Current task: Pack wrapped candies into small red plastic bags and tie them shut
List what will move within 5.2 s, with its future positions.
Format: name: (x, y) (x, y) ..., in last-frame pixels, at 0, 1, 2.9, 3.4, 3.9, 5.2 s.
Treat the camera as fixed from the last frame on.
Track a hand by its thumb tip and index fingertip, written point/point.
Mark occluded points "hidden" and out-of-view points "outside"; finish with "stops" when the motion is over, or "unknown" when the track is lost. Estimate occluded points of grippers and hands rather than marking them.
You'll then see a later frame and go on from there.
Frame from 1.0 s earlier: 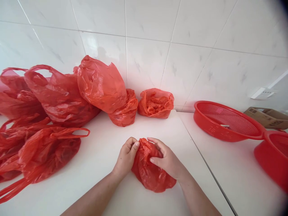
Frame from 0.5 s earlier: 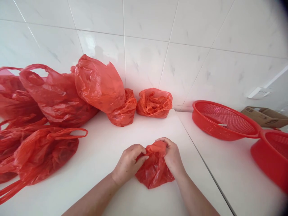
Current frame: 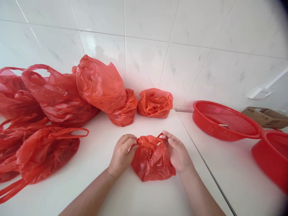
small filled red plastic bag: (152, 160) (148, 151) hidden hidden (42, 123) (42, 123)
left hand: (134, 144)/(137, 146) (148, 167)/(144, 137) unknown
right hand: (169, 140)/(165, 133) (148, 163)/(151, 135) (157, 140)/(153, 138) (157, 140)/(153, 139) (156, 140)/(153, 139) (162, 122)/(171, 117)

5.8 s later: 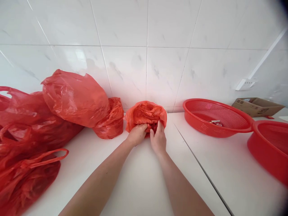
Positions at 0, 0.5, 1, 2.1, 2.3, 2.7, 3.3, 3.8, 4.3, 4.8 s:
bunch of empty red plastic bags: (146, 117) (135, 115) (132, 142) (133, 123) (131, 121) (131, 117) stops
small red plastic bag with long handles: hidden hidden (133, 164) (148, 135) (151, 135) (161, 139) (166, 150) (144, 162) (143, 156) (146, 142)
left hand: (146, 130)/(149, 131) (125, 110)/(126, 108) unknown
right hand: (152, 130)/(158, 120) (151, 132)/(158, 120) (155, 130)/(159, 121) (153, 149)/(157, 135) (162, 143)/(162, 140) (171, 141)/(171, 134) (168, 138)/(167, 133) (158, 143)/(157, 136) (155, 157)/(154, 137) (172, 143)/(172, 138)

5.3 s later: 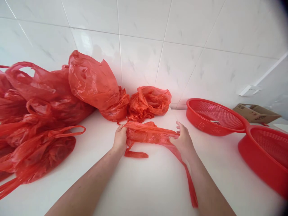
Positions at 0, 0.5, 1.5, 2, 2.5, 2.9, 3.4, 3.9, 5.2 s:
small red plastic bag with long handles: (151, 134) (155, 140) (148, 143) (146, 141) (146, 149) (145, 157) (145, 153) stops
red plastic colander basket: (215, 118) (215, 118) (215, 118) (215, 118) (215, 118) (215, 118) (215, 118) (215, 118) (197, 121)
left hand: (130, 127)/(130, 125) (146, 134)/(146, 135) unknown
right hand: (173, 135)/(177, 123) (158, 137)/(153, 133) (155, 142)/(152, 135) (155, 144)/(158, 141) (156, 160)/(151, 152) (152, 152)/(151, 146) (182, 128)/(175, 129) (179, 128)/(179, 126) (198, 136)/(199, 129)

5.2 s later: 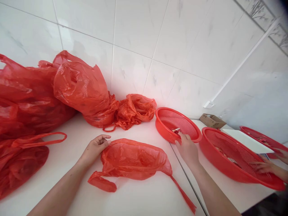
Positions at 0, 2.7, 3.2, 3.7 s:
red plastic colander basket: (177, 127) (207, 130) stops

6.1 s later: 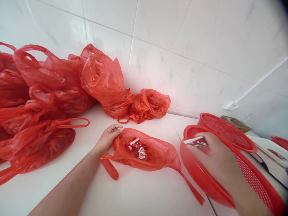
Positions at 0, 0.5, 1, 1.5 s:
small red plastic bag with long handles: (145, 151) (139, 150) (141, 152) (150, 133)
few red and white wrapped candies: (196, 142) (148, 149) (148, 149) hidden
left hand: (123, 130)/(122, 127) (123, 129)/(122, 127) (121, 128)/(119, 126) (117, 116)/(118, 114)
right hand: (189, 144)/(196, 141) (161, 152)/(167, 141) unknown

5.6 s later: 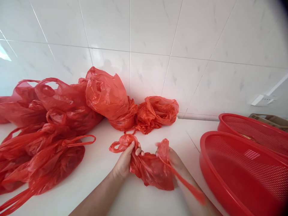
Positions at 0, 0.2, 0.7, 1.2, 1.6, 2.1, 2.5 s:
small red plastic bag with long handles: (152, 170) (153, 173) (149, 184) (152, 186) (152, 184) (152, 181) (152, 180)
left hand: (135, 141)/(138, 147) (137, 140)/(141, 153) (149, 154)/(148, 161) (150, 161)/(151, 156) (155, 160)/(154, 158) (148, 149)/(146, 153) (147, 150)/(146, 150)

